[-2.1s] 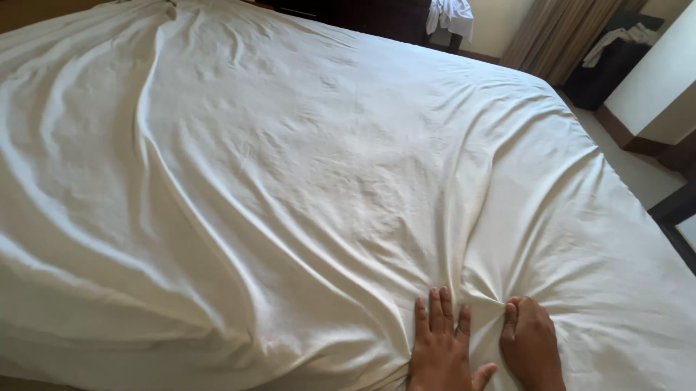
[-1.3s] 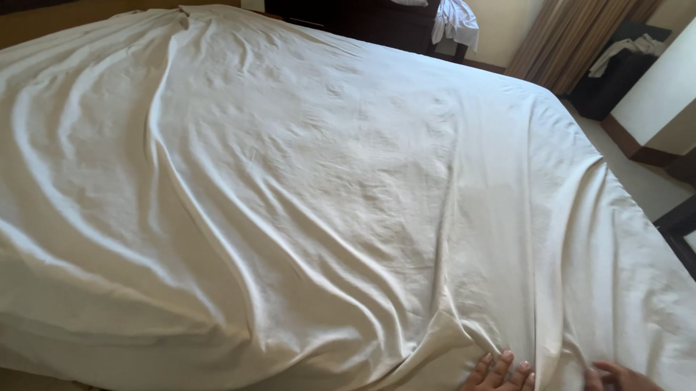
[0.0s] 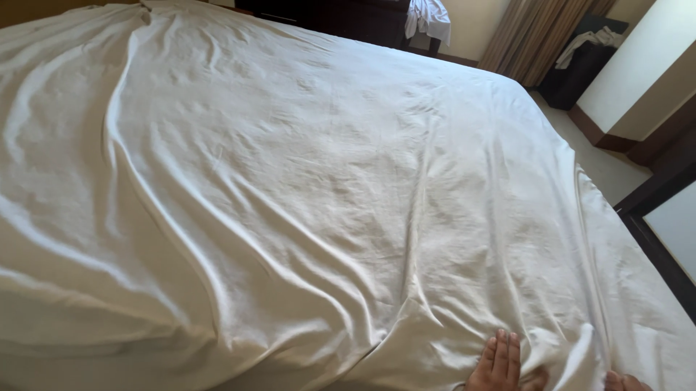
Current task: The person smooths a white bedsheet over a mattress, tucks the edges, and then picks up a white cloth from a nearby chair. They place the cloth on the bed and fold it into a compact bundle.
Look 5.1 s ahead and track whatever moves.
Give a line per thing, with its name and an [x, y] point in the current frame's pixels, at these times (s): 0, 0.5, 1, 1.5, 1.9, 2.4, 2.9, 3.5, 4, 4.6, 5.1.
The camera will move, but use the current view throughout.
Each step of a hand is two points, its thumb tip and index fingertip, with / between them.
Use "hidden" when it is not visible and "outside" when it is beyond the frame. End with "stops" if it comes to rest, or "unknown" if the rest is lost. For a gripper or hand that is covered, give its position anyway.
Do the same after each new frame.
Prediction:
white bedsheet: [299, 187] [299, 178] [312, 177] [324, 176] [297, 191] [249, 162] [242, 158] [226, 146] [227, 142] [272, 155] [277, 148]
left hand: [537, 378]/[544, 364] [553, 382]/[568, 362] outside outside [475, 342]/[461, 298] [226, 278]/[199, 253] [190, 259]/[152, 237] [190, 261]/[151, 239] [185, 262]/[151, 238] [218, 247]/[204, 217] [214, 253]/[217, 228]
right hand: [630, 358]/[626, 375] [610, 366]/[609, 382] outside outside [493, 305]/[514, 293] [244, 289]/[255, 253] [198, 278]/[186, 248] [206, 280]/[209, 237] [206, 268]/[209, 238] [213, 253]/[213, 234] [222, 251]/[217, 238]

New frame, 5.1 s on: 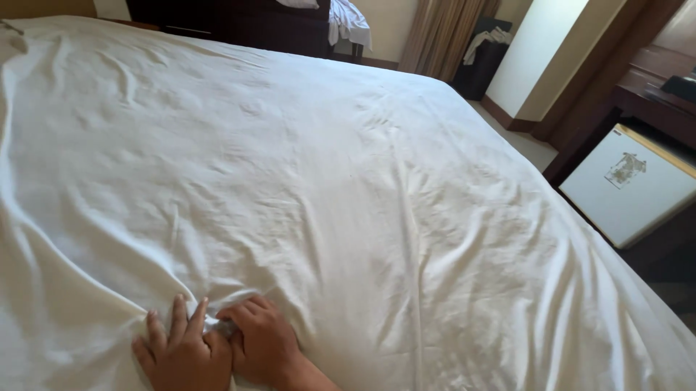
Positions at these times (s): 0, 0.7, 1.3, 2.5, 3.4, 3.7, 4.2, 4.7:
white bedsheet: [261, 195] [272, 199] [250, 203] [272, 196] [360, 200] [385, 206] [394, 204] [410, 205]
left hand: [209, 331]/[203, 300] [207, 326]/[210, 307] [211, 326]/[211, 305] [299, 336]/[277, 304] outside/[560, 337] outside/[621, 339] outside/[638, 340] outside/[669, 348]
right hand: [230, 332]/[220, 319] [230, 334]/[224, 324] [226, 334]/[224, 324] [305, 353]/[296, 334] [617, 354]/[623, 328] [645, 351]/[661, 336] [683, 352]/[676, 353] outside

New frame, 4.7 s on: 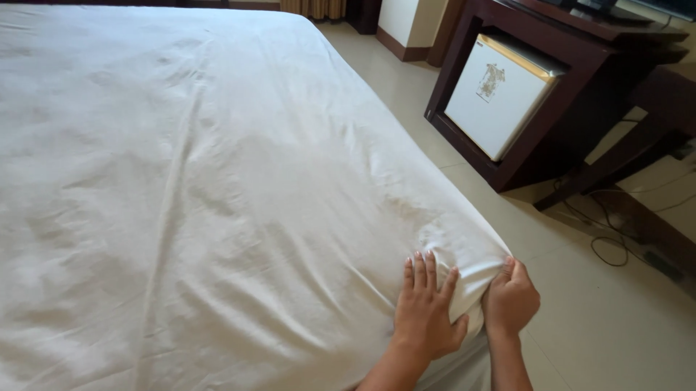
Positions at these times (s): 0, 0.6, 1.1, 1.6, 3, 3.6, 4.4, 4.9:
white bedsheet: [158, 179] [160, 185] [164, 177] [118, 194] outside outside outside outside
left hand: [465, 318]/[451, 267] [479, 337]/[483, 285] [478, 337]/[495, 279] [461, 318]/[449, 271] [61, 332]/[45, 297] [87, 359]/[71, 318] [150, 329]/[140, 283] [137, 322]/[138, 309]
right hand: [511, 259]/[506, 262] [521, 284]/[512, 287] [485, 322]/[493, 319] [529, 300]/[525, 300] [105, 307]/[130, 263] [126, 360]/[132, 321] [183, 297]/[196, 252] [171, 291]/[182, 284]

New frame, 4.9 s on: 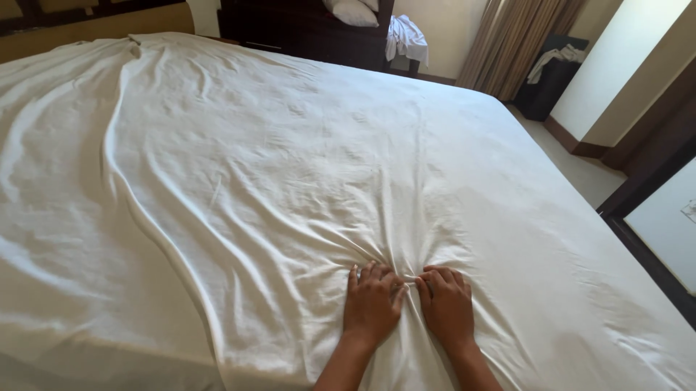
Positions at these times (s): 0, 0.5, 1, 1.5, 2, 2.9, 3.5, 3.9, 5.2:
left hand: [404, 290]/[399, 282] [393, 283]/[394, 281] [391, 301]/[396, 296] [404, 300]/[395, 268] [405, 289]/[394, 256] [375, 291]/[361, 262] [330, 270]/[314, 241] [326, 277]/[314, 249] [381, 305]/[382, 273]
right hand: [419, 279]/[422, 278] [422, 292]/[424, 290] [420, 320]/[420, 307] [413, 313]/[419, 289] [408, 284]/[419, 256] [413, 291]/[427, 268] [440, 281]/[460, 258] [452, 294]/[469, 270] [392, 314]/[396, 281]

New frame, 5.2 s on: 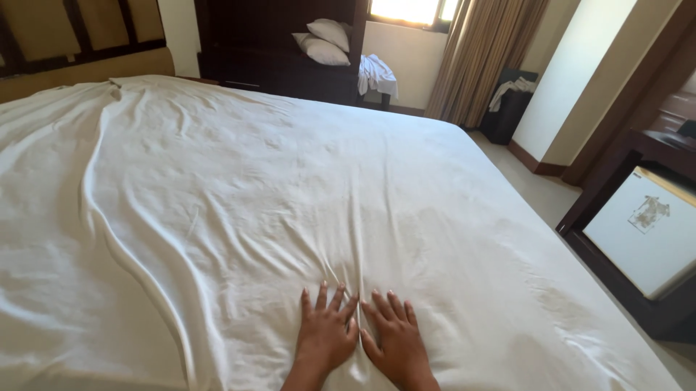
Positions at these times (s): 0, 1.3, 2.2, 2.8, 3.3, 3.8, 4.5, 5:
white bedsheet: [277, 217] [306, 180] [284, 201] [286, 151] stops
left hand: [354, 321]/[354, 291] [360, 242]/[352, 218] [355, 279]/[341, 252] [357, 213]/[356, 204] [391, 179]/[385, 178] [484, 74]/[464, 64] [502, 85]/[492, 68] outside
right hand: [365, 329]/[367, 298] [366, 241]/[371, 221] [360, 275]/[366, 254] [382, 255]/[388, 227] [434, 143]/[435, 131] [511, 84]/[510, 84] [605, 53]/[597, 46] outside

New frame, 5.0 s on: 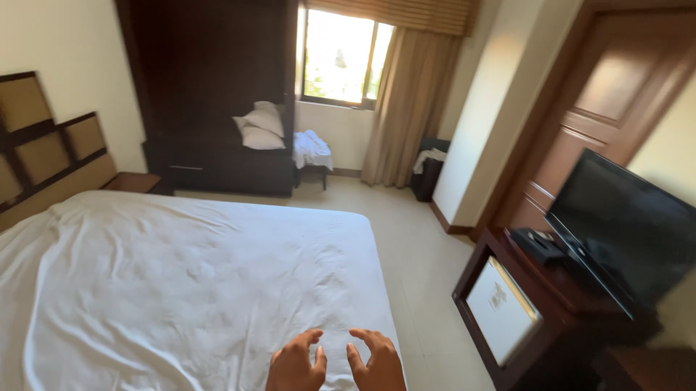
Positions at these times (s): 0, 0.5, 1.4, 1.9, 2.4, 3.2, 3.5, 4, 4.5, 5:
left hand: [319, 351]/[317, 333] [381, 371]/[374, 353] [383, 359]/[376, 343] [437, 344]/[426, 332] [469, 344]/[454, 332] [487, 305]/[475, 295] [508, 272]/[497, 265] [511, 265]/[500, 259] [504, 260]/[494, 253] [482, 234]/[474, 230]
right hand: [351, 346]/[353, 330] [397, 364]/[395, 342] [399, 355]/[395, 334] [442, 341]/[433, 323] [475, 339]/[463, 321] [493, 304]/[484, 289] [506, 276]/[496, 263] [506, 270]/[496, 257] [501, 262]/[493, 250] [478, 239]/[470, 228]

